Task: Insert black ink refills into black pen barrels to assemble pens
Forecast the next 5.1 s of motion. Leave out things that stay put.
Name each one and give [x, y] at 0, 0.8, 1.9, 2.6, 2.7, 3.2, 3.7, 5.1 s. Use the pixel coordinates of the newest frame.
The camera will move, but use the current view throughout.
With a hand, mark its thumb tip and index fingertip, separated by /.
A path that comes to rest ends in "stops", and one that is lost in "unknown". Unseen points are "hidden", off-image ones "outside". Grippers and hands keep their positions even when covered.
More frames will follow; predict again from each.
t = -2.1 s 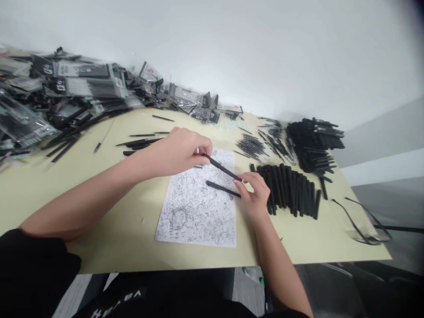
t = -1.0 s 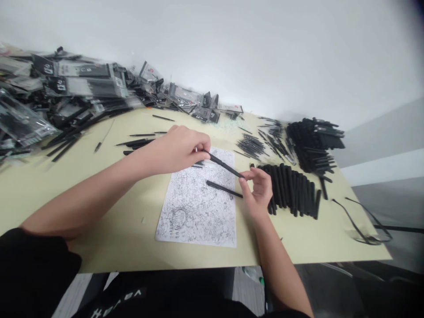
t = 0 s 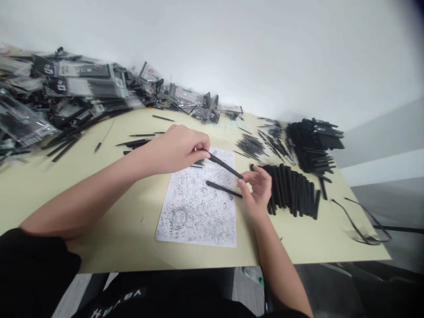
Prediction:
black capped pen: [223, 165] [222, 166] [223, 167] [223, 168] [223, 168] [224, 169] [175, 142] [161, 137]
left hand: [209, 154]/[204, 158] [210, 155]/[204, 160] [210, 157]/[204, 163] [210, 157]/[203, 163] [211, 157]/[203, 164] [212, 158]/[203, 163] [181, 130]/[172, 131] [151, 133]/[144, 126]
right hand: [241, 181]/[253, 168] [237, 183]/[254, 168] [241, 182]/[253, 172] [239, 183]/[251, 173] [238, 183]/[251, 173] [237, 185]/[247, 174] [237, 182]/[247, 170] [229, 184]/[229, 178]

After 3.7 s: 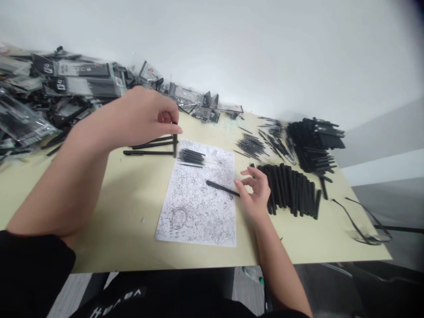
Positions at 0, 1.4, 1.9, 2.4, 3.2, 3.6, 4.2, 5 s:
black capped pen: [175, 141] [161, 136] [156, 151] stops
black pen front section with cap: [213, 184] [213, 184] [213, 184] [211, 183] [200, 172] [197, 170] [200, 170] [201, 170]
black pen barrel: [230, 191] [226, 189] [230, 191] [229, 189] [222, 174] [219, 171] [224, 172] [221, 174]
left hand: [181, 129]/[172, 130] [151, 133]/[143, 126] [149, 138]/[141, 124] [197, 169]/[196, 165] [201, 172]/[201, 167] [197, 170]/[196, 163] [198, 176]/[199, 171] [200, 178]/[199, 172]
right hand: [237, 182]/[247, 170] [229, 184]/[229, 177] [223, 192]/[222, 185] [225, 189]/[222, 183] [236, 174]/[236, 167] [232, 166]/[233, 160] [233, 176]/[239, 166] [238, 174]/[236, 168]

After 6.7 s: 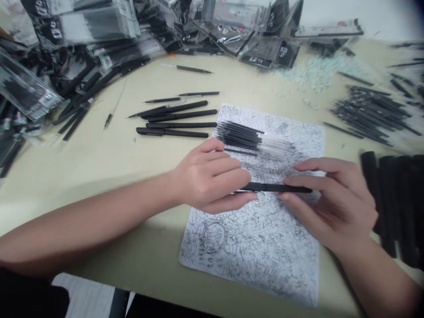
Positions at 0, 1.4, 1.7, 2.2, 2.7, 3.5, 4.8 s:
black pen front section with cap: [250, 186] [259, 202] [260, 201] [266, 203] stops
black pen barrel: [289, 188] [271, 201] [283, 199] [290, 203] [287, 204] [292, 198] [306, 193]
left hand: [254, 199]/[237, 187] [249, 207]/[233, 201] [251, 209]/[233, 201] [256, 208]/[244, 200] [255, 209]/[240, 204] [252, 206]/[236, 202] [254, 205]/[239, 204]
right hand: [279, 191]/[286, 185] [276, 200]/[266, 197] [269, 205]/[271, 194] [272, 205]/[274, 197] [273, 204]/[269, 199] [279, 197]/[274, 192] [273, 199]/[283, 187]

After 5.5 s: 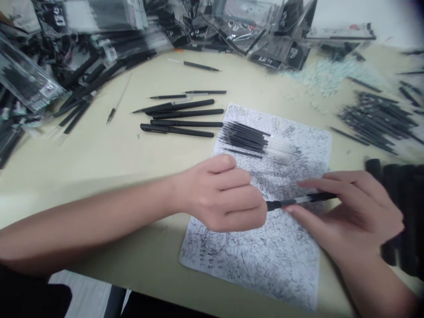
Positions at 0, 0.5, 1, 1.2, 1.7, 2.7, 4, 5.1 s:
black pen front section with cap: [270, 206] [252, 170] [224, 106] [194, 70] [172, 57] [146, 33] [249, 154] [245, 160]
black pen barrel: [321, 196] [356, 188] [354, 185] [356, 187] [355, 188] [355, 188] [364, 179] [306, 161]
black ink refill: [295, 201] [293, 168] [248, 105] [211, 80] [198, 76] [193, 69] [205, 52] [205, 52]
left hand: [261, 216]/[241, 207] [263, 185]/[244, 170] [231, 112]/[223, 107] [202, 77]/[189, 70] [178, 56]/[166, 54] [164, 42]/[151, 35] [249, 163]/[250, 153] [243, 171]/[247, 162]
right hand: [278, 202]/[296, 186] [306, 196]/[330, 168] [313, 191]/[331, 167] [313, 189]/[331, 167] [313, 188]/[329, 169] [315, 188]/[328, 171] [341, 181]/[362, 166] [311, 169]/[298, 155]

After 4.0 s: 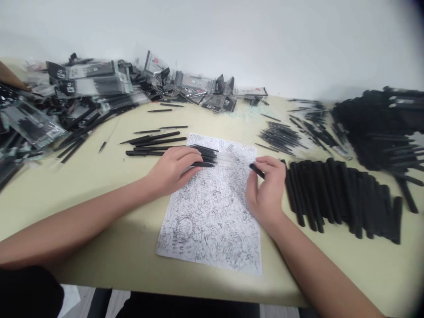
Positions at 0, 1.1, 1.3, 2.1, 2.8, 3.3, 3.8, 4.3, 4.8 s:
black pen front section with cap: [201, 164] [202, 170] [203, 171] [204, 174] [205, 180] [206, 178] [209, 190] [193, 159] [195, 162]
black pen barrel: [258, 170] [241, 166] [240, 166] [238, 166] [235, 168] [237, 167] [236, 168] [244, 168] [240, 170]
black ink refill: hidden hidden hidden hidden [217, 163] [218, 162] [220, 163] [228, 162] [223, 167]
left hand: [201, 170]/[203, 164] [201, 177]/[204, 171] [201, 177]/[205, 172] [201, 180]/[206, 174] [201, 185]/[210, 180] [201, 185]/[208, 178] [202, 192]/[207, 188] [195, 162]/[196, 156] [197, 167]/[200, 159]
right hand: [252, 174]/[252, 163] [245, 171]/[235, 163] [245, 171]/[235, 163] [244, 171]/[235, 164] [243, 172]/[232, 165] [243, 171]/[233, 165] [242, 172]/[232, 165] [243, 173]/[237, 165] [240, 173]/[233, 168]

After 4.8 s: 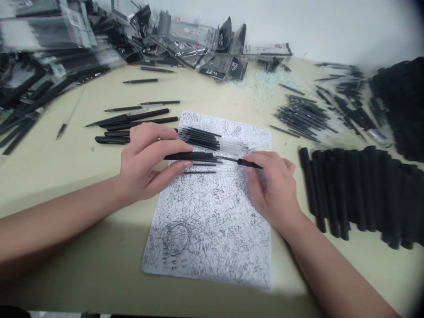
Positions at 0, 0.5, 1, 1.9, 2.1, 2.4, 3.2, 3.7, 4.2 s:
black pen front section with cap: [188, 156] [189, 160] [192, 171] [191, 175] [191, 178] [191, 177] [210, 194] [211, 200] [211, 205]
black pen barrel: [250, 163] [249, 164] [251, 166] [250, 167] [248, 169] [247, 170] [232, 192] [239, 203] [238, 207]
black ink refill: [227, 159] [229, 161] [228, 167] [227, 170] [226, 173] [226, 172] hidden hidden hidden
left hand: [190, 163]/[195, 153] [192, 169]/[193, 157] [196, 182]/[190, 170] [199, 186]/[186, 174] [199, 189]/[187, 177] [197, 189]/[185, 176] [195, 188]/[194, 191] [199, 195]/[193, 196] [198, 202]/[194, 200]
right hand: [250, 168]/[241, 161] [253, 169]/[242, 161] [256, 172]/[243, 161] [259, 170]/[244, 161] [256, 171]/[241, 163] [254, 174]/[240, 167] [239, 191]/[230, 193] [239, 207]/[231, 213] [240, 213]/[231, 218]

